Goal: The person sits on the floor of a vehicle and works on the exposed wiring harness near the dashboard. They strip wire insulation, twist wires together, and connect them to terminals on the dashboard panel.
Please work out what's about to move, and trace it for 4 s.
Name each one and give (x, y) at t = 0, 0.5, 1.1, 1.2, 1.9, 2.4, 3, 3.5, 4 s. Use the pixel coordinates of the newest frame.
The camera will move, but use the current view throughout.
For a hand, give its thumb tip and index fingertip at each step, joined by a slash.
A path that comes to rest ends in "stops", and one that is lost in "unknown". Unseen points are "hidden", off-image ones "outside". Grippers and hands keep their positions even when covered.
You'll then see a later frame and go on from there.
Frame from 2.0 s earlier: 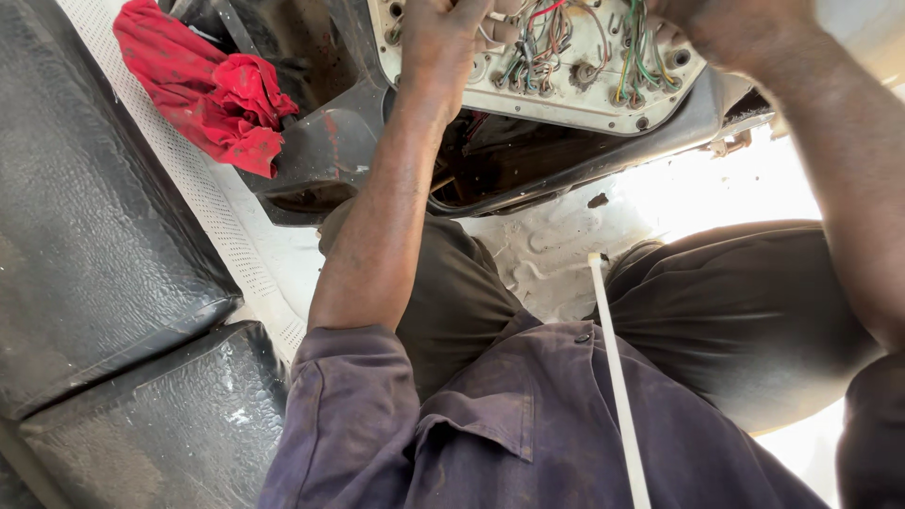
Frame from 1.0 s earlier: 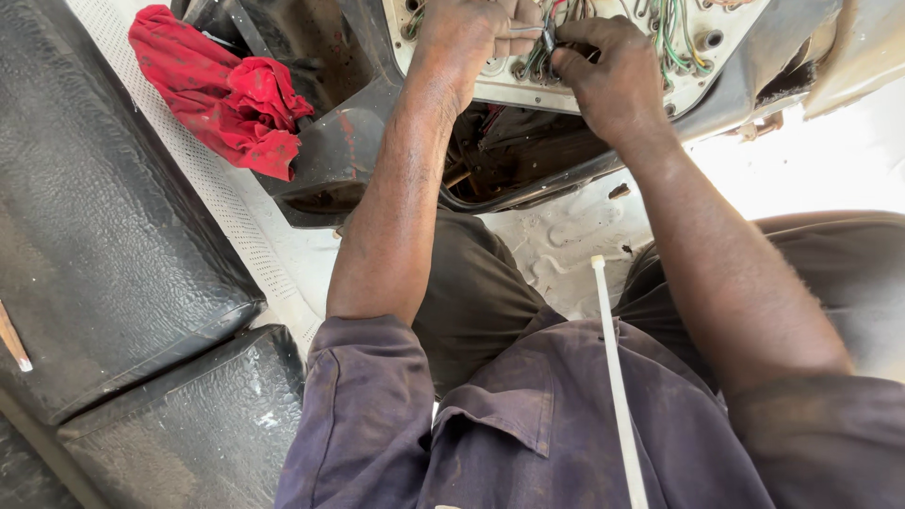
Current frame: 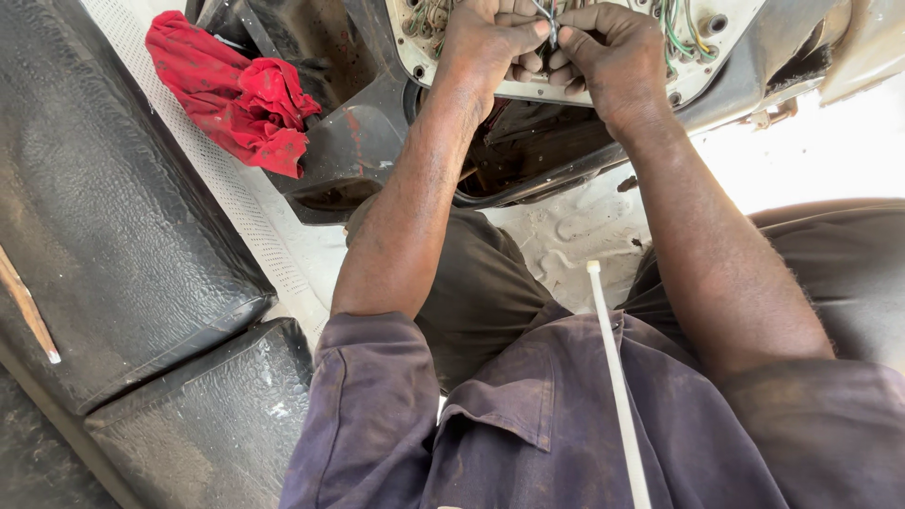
red and black wire bundle: (546, 14) (550, 11) (554, 13) (557, 2) outside outside (583, 13) (586, 17) (579, 5)
strip of black electrical tape: (553, 35) (553, 25) hidden hidden hidden (584, 19) (582, 27) (580, 33) hidden
left hand: (549, 21)/(545, 18) (550, 27)/(552, 26) (563, 17)/(564, 13) (569, 9)/(570, 1) (581, 19)/outside (573, 27)/(580, 10) (565, 9)/(568, 29) (568, 29)/(577, 33) (571, 36)/(559, 28)
right hand: (565, 25)/(558, 26) (563, 23)/(557, 31) (559, 22)/(559, 27) (552, 22)/(550, 27) (561, 33)/(547, 42) (596, 21)/(587, 18) (586, 24)/(582, 31) (593, 18)/(584, 28) (570, 36)/(584, 28)

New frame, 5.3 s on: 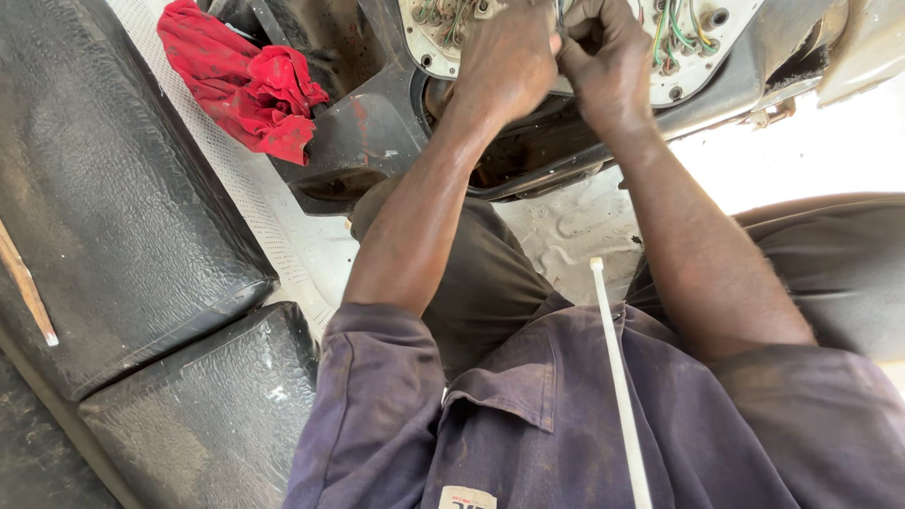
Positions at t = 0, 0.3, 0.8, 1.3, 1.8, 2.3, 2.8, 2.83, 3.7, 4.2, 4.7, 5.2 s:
red and black wire bundle: (559, 11) (559, 14) (568, 18) (556, 19) (563, 17) (579, 14) (572, 17) (572, 17) (560, 22) (548, 16) (575, 22) (578, 21)
strip of black electrical tape: (560, 28) (590, 18) (565, 29) (563, 52) (561, 75) hidden hidden hidden (548, 55) (542, 40) (569, 40) (574, 38)
left hand: (564, 40)/(546, 37) (565, 18)/(557, 42) (552, 26)/(558, 26) (550, 63)/(542, 47) (553, 16)/(555, 5) (563, 18)/(570, 27) (564, 30)/(552, 16) (563, 30)/(550, 14) (561, 19)/(557, 42) outside/(545, 19) outside/(573, 23) (558, 19)/(559, 32)
right hand: (554, 37)/(568, 31) (571, 28)/(566, 35) (578, 21)/(572, 14) (568, 9)/(560, 29) (569, 47)/(569, 34) outside outside (625, 2)/outside (558, 35)/(563, 39) (558, 39)/(561, 40) (583, 16)/(567, 30) outside/(572, 28)

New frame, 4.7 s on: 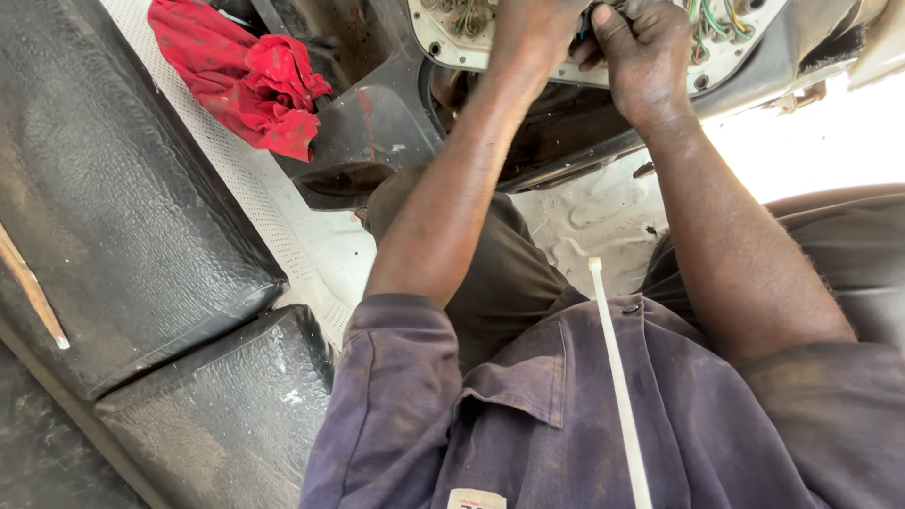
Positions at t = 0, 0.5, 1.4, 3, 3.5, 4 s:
strip of black electrical tape: (584, 28) (589, 26) hidden (519, 215) stops
left hand: outside/(588, 10) (572, 6)/(572, 19) (503, 7)/(502, 17) outside/(578, 1) unknown
right hand: (599, 2)/(582, 18) outside/(588, 16) (610, 11)/(601, 9) (589, 16)/(586, 26) stops

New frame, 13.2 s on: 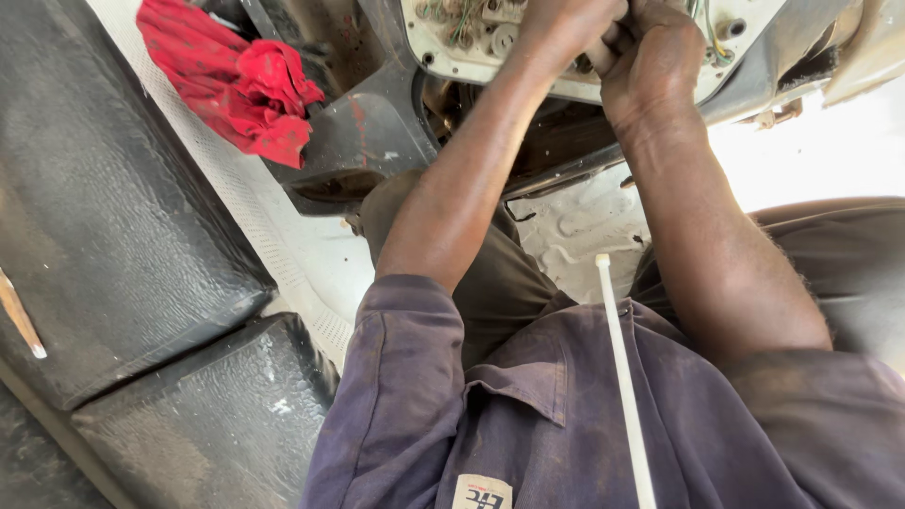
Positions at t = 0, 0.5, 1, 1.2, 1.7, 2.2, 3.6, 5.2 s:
red and black wire bundle: (624, 14) (601, 7) (617, 6) outside outside outside (619, 10) (608, 11)
left hand: outside outside outside outside (627, 33)/(627, 15) outside outside outside
right hand: outside outside outside (639, 1)/outside outside outside outside (622, 1)/outside

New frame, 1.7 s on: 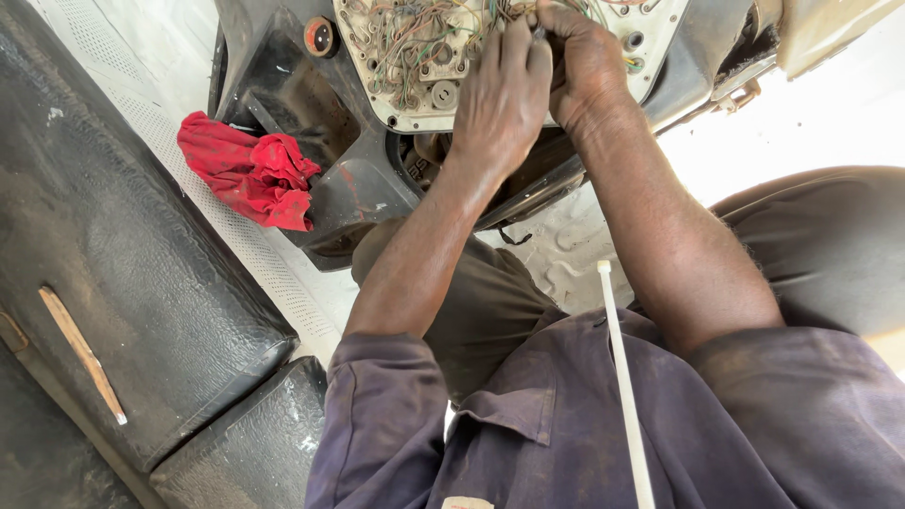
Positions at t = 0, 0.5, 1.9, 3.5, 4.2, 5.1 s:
red and black wire bundle: (539, 25) (522, 35) (531, 42) (520, 46) (558, 18) (533, 28)
left hand: (538, 63)/(533, 49) (516, 14)/(515, 4) (514, 22)/(520, 21) (509, 2)/(502, 21) outside (531, 8)/(537, 14)
right hand: (548, 6)/(538, 16) (533, 27)/(531, 28) (550, 14)/(538, 27) (527, 36)/(528, 15) (568, 20)/(551, 42) (553, 22)/(532, 22)

